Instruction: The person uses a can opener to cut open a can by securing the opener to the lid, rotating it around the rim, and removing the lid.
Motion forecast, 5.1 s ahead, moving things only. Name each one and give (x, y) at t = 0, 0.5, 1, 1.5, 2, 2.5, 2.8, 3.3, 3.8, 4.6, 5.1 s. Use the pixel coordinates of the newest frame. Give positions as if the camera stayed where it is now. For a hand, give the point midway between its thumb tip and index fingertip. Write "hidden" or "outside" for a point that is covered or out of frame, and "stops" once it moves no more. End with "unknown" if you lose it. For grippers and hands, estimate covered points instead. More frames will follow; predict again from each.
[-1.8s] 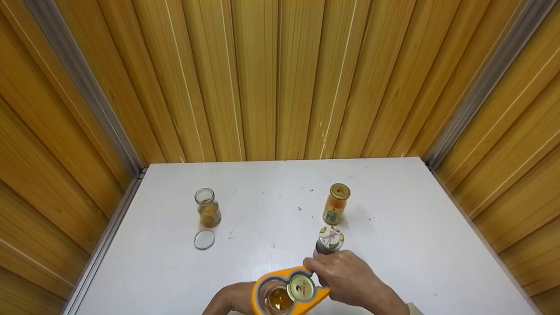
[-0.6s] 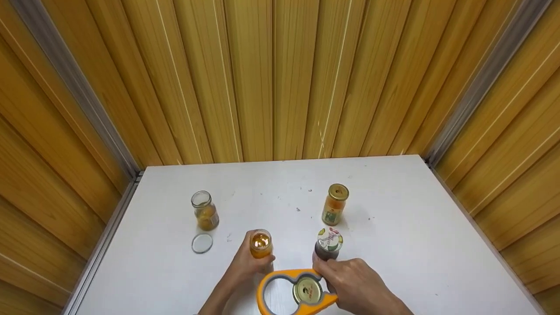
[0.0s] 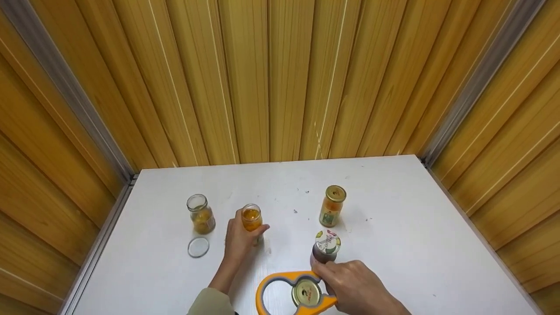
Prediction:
slim glass jar of orange fruit: (253, 222) (248, 206) stops
left hand: (263, 221) (256, 206) (253, 205) (250, 207) (240, 211) (248, 231) (269, 248) (293, 274) (299, 284) (306, 295) (306, 297)

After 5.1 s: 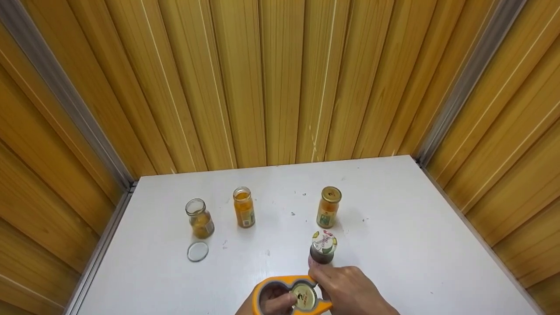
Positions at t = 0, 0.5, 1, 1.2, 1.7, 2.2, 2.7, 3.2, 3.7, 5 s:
gold metal lid: (303, 297) (301, 298) (290, 299) (279, 286) (250, 254) (237, 238) (240, 238) (246, 242) (244, 247) (244, 247)
left hand: (303, 296) (301, 297) (289, 294) (279, 281) (251, 252) (239, 238) (244, 242) (246, 249) (243, 252) (253, 252)

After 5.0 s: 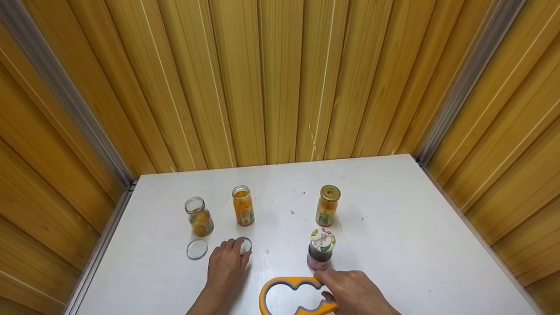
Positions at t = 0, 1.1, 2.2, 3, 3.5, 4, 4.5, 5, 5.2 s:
orange and gray jar opener: (306, 297) (317, 286) (314, 284) (313, 278) (310, 267) (308, 263) (298, 263) (290, 266) (288, 266)
dark glass jar with pink label: (320, 251) (320, 251) (319, 249) (309, 257) (295, 268) (288, 274) (285, 278) stops
white fruit-patterned lid: (323, 239) (323, 239) (323, 238) (311, 248) (297, 258) (288, 264) (286, 268) stops
left hand: (252, 250) (315, 254) (330, 251) (322, 264) (310, 269) (302, 275) (301, 282) stops
right hand: (325, 294) (336, 282) (329, 281) (330, 276) (328, 268) (324, 263) (315, 263) (308, 265) (307, 266)

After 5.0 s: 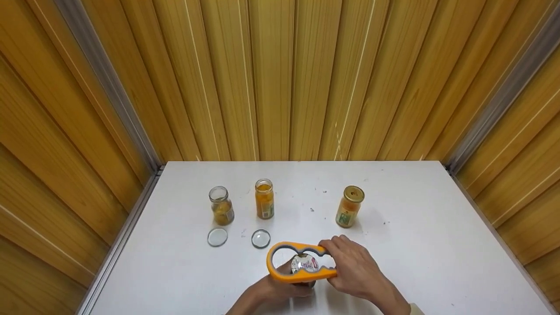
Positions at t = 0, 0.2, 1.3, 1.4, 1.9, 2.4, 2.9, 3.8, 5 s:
right hand: (327, 264) (326, 264) (328, 280) (327, 281) (331, 285) (332, 284) (331, 274) (324, 271) (334, 283)

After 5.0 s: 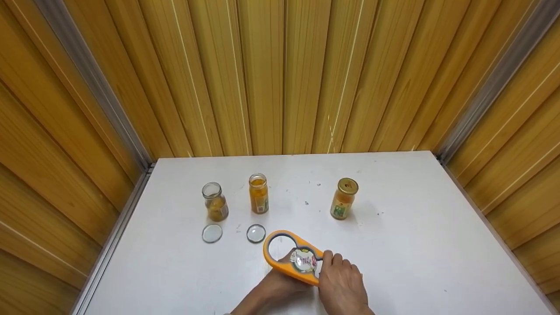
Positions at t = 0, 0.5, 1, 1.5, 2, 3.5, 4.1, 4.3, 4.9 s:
orange and gray jar opener: (304, 261) (304, 261) (304, 261) (304, 264) (304, 265) (306, 253) (323, 239) (326, 243) (329, 261)
dark glass jar with pink label: hidden hidden hidden hidden hidden hidden (304, 266) (304, 264) (296, 231)
white fruit-patterned lid: (304, 260) (303, 260) (304, 261) (304, 264) (304, 264) (307, 251) (324, 239) (326, 243) (329, 261)
right hand: (330, 275) (330, 275) (331, 277) (331, 268) (322, 254) (314, 235) (338, 235) (342, 242) (347, 258)

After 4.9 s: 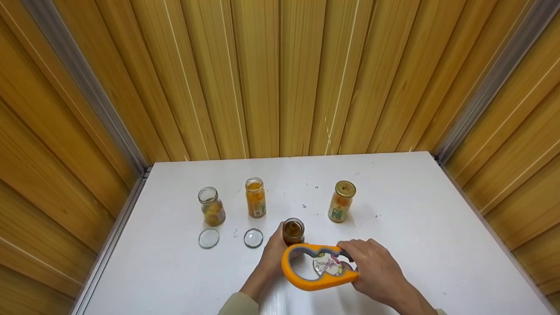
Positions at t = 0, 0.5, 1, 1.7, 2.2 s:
orange and gray jar opener: (327, 266) (332, 267) (339, 265) (342, 263) (344, 263)
dark glass jar with pink label: (294, 235) (293, 218) (293, 209) (294, 201) (294, 198)
white fruit-patterned lid: (327, 266) (332, 267) (339, 266) (342, 263) (344, 263)
left hand: (306, 238) (303, 219) (301, 211) (301, 204) (301, 201)
right hand: (345, 263) (348, 262) (355, 262) (359, 260) (363, 262)

